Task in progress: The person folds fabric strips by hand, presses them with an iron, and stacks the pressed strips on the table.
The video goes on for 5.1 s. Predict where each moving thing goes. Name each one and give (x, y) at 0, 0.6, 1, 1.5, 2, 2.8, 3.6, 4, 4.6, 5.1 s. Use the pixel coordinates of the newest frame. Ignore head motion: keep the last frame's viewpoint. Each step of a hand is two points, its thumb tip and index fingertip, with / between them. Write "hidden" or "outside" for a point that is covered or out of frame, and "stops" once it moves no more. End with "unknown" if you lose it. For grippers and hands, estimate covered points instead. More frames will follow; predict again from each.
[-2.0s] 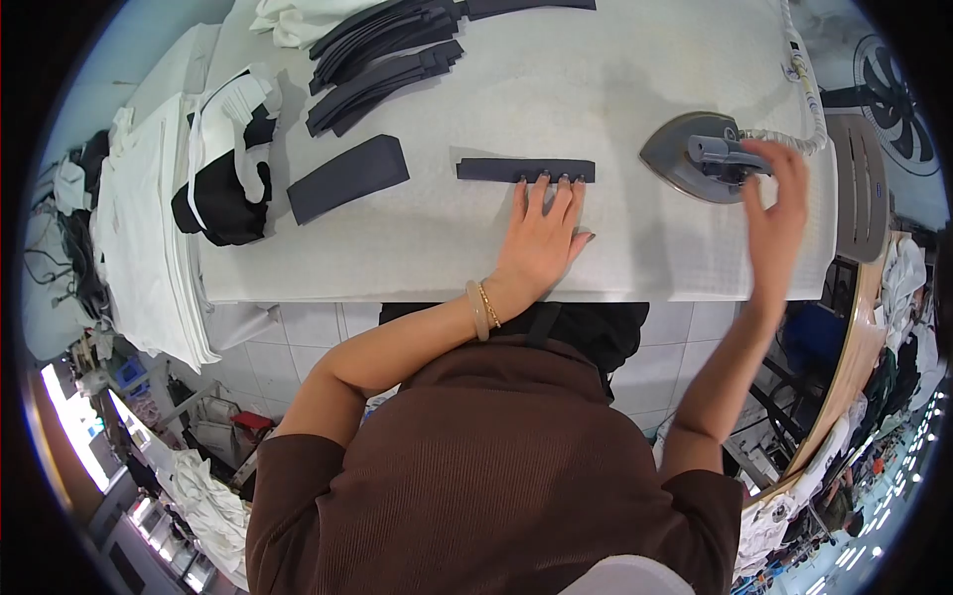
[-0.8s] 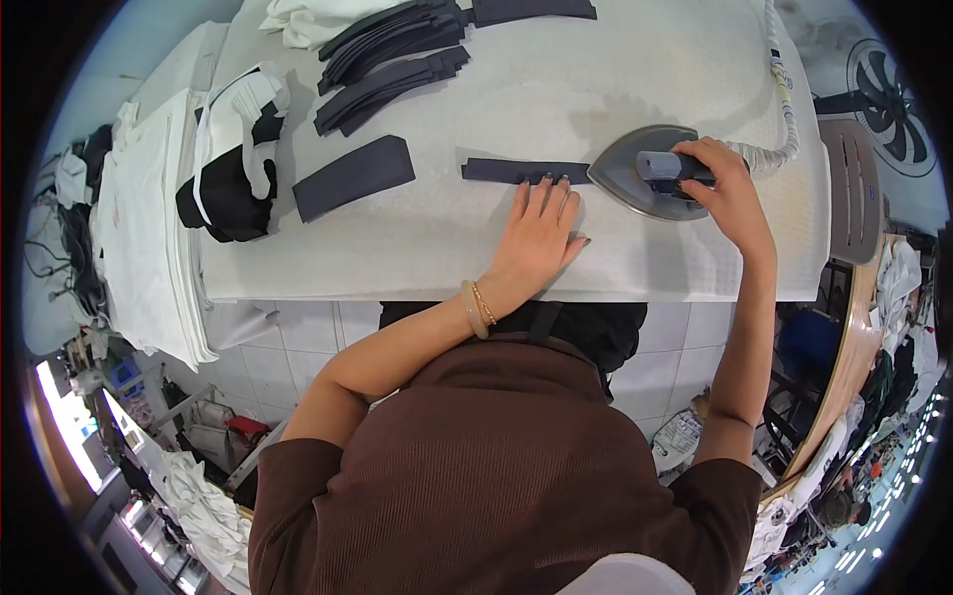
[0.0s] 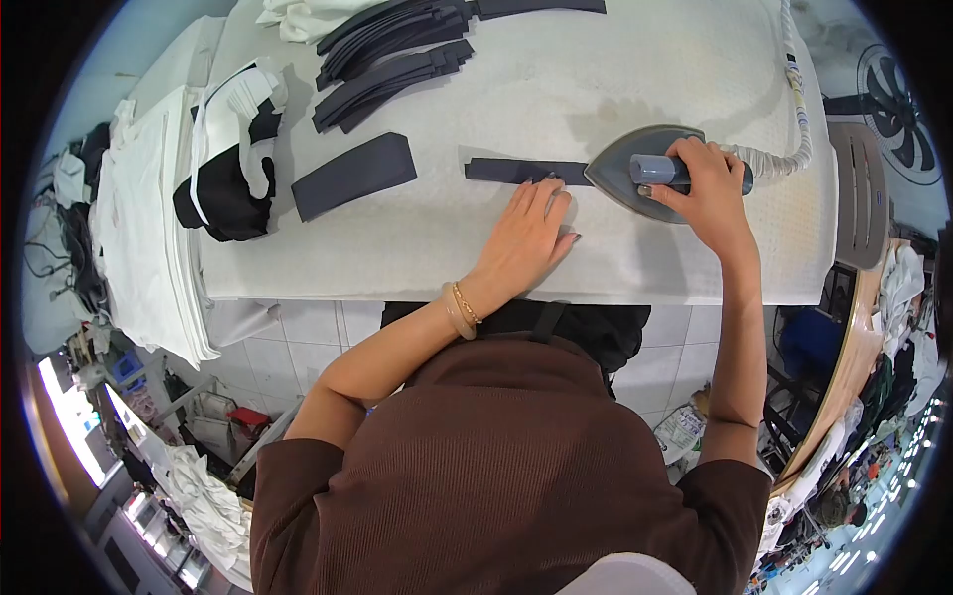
grey steam iron: (652, 173) (640, 175) (625, 174) (620, 172) (620, 172) (618, 172) (616, 171) (614, 171) (589, 175) (556, 166)
dark grey fabric strip: (532, 171) (529, 172) (531, 172) (529, 172) (531, 172) (529, 173) (529, 172) (529, 172) (523, 171) (485, 174)
left hand: (567, 238)/(566, 201) (552, 230)/(557, 200) (531, 214)/(528, 187) (471, 174)/(471, 180) (469, 173)/(464, 182) (468, 177)/(465, 185) (467, 175)/(460, 182) stops
right hand: (652, 193)/(667, 164) (646, 195)/(656, 164) (632, 192)/(643, 163) (628, 195)/(639, 163) (629, 193)/(638, 163) (625, 194)/(637, 162) (625, 194)/(635, 161) (623, 194)/(634, 162) (594, 204)/(609, 172) (556, 195)/(574, 161)

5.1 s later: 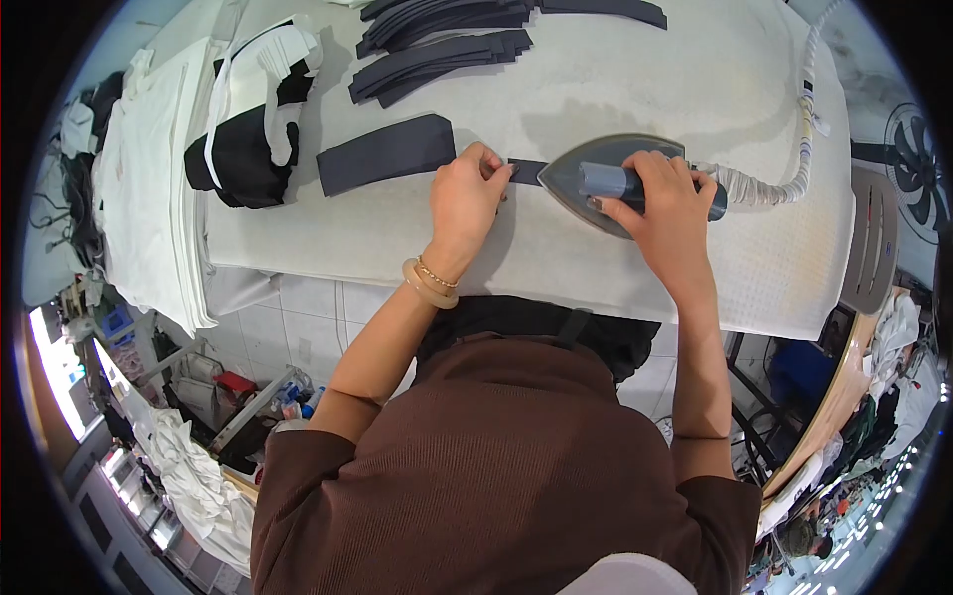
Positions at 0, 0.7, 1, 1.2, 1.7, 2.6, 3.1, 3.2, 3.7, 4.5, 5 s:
grey steam iron: (615, 183) (582, 181) (573, 178) (561, 165) (560, 172) (703, 198) (754, 222) stops
dark grey fabric strip: (529, 173) (514, 168) (511, 164) hidden hidden (576, 180) (583, 181) (579, 179) (564, 145) (619, 185) (616, 188)
left hand: (507, 166)/(497, 173) (495, 163)/(487, 168) (474, 150)/(466, 159) (455, 145)/(446, 153) unknown
right hand: (602, 208)/(627, 178) (578, 204)/(599, 173) (565, 199)/(590, 169) (545, 177)/(572, 149) (534, 180)/(563, 149) (698, 203)/(718, 179) (622, 182)/(626, 155) (583, 185)/(584, 162) (645, 169)/(642, 151) (721, 226)/(732, 220) (720, 219)/(732, 200)

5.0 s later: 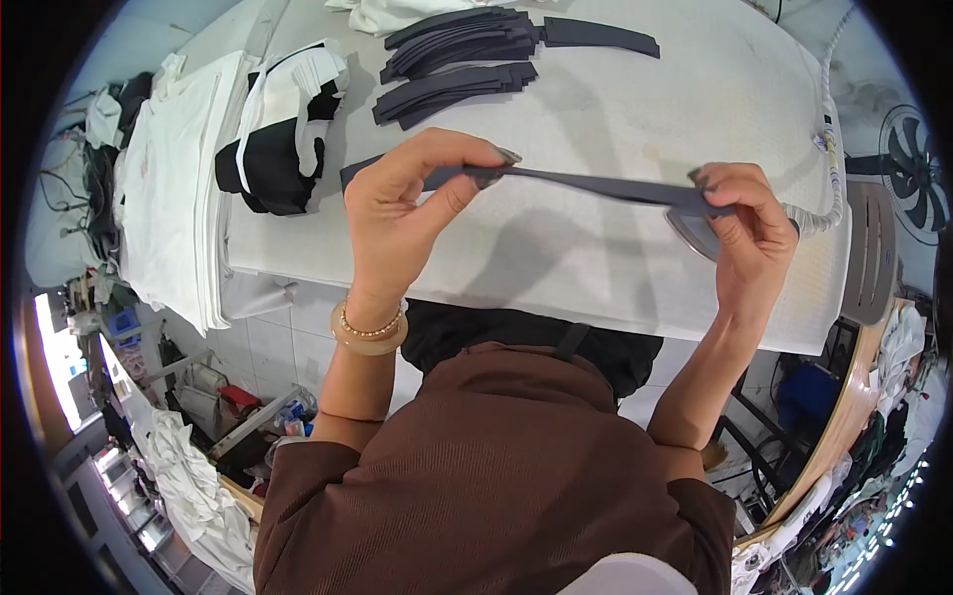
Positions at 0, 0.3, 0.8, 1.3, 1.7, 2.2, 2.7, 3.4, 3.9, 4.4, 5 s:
grey steam iron: (709, 231) (709, 231) (709, 231) (709, 231) (716, 217) (718, 220) (719, 220) (734, 212) (752, 185) stops
dark grey fabric strip: (603, 186) (594, 162) (606, 75) (600, 35) stops
dark grey fabric strip: (353, 174) (353, 174) (353, 174) (395, 156) (395, 164) (396, 166) (398, 167) (400, 171) (400, 172) (401, 171) (564, 189)
left hand: (486, 195)/(500, 175) (464, 153)/(471, 133) (535, 57)/(537, 58) (434, 167)/(435, 154) (423, 184)/(425, 174) (446, 174)/(435, 166) (450, 176)/(438, 167) (454, 174)/(440, 171) (452, 174)/(440, 171) (447, 171)/(439, 171) (632, 213)/(626, 206)
right hand: (700, 213)/(708, 193) (713, 186)/(708, 164) (667, 79)/(662, 79) (743, 154)/(740, 137) (768, 203)/(758, 196) (759, 198)/(753, 193) (759, 197)/(750, 191) (773, 182)/(762, 182) (785, 151)/(772, 153) (786, 150)/(774, 151) (785, 181)/(784, 169)

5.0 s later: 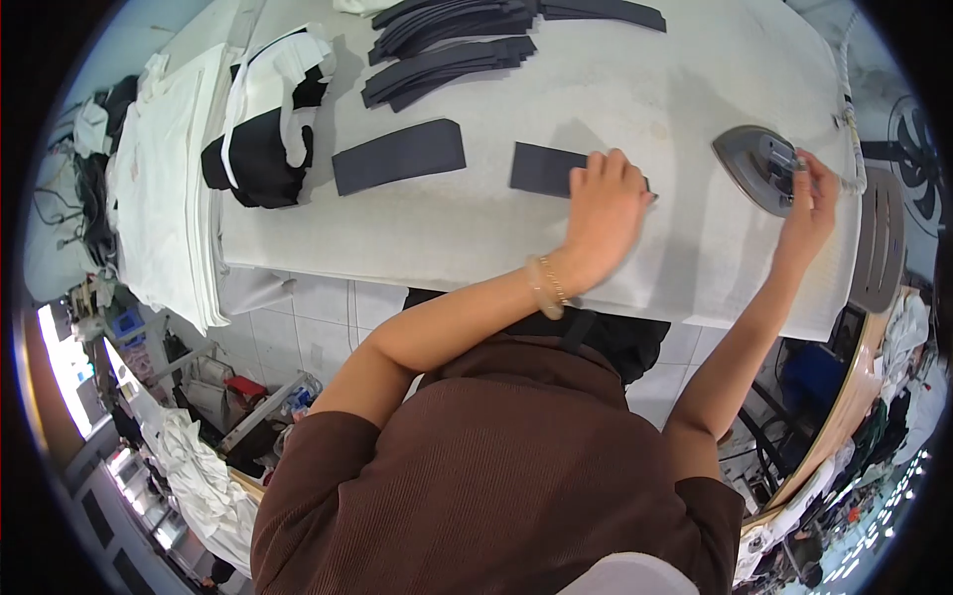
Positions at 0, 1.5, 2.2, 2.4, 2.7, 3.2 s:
dark grey fabric strip: (569, 174) (604, 171) stops
left hand: (640, 195)/(634, 188) (558, 167)/(554, 157) (558, 165)/(552, 156) (559, 165)/(552, 158) (559, 164)/(548, 158) (556, 160)/(543, 156)
right hand: (800, 167)/(800, 154) (654, 199)/(659, 195) (663, 212)/(664, 199) (662, 208)/(663, 200) (656, 197)/(659, 198) (655, 196)/(661, 201)

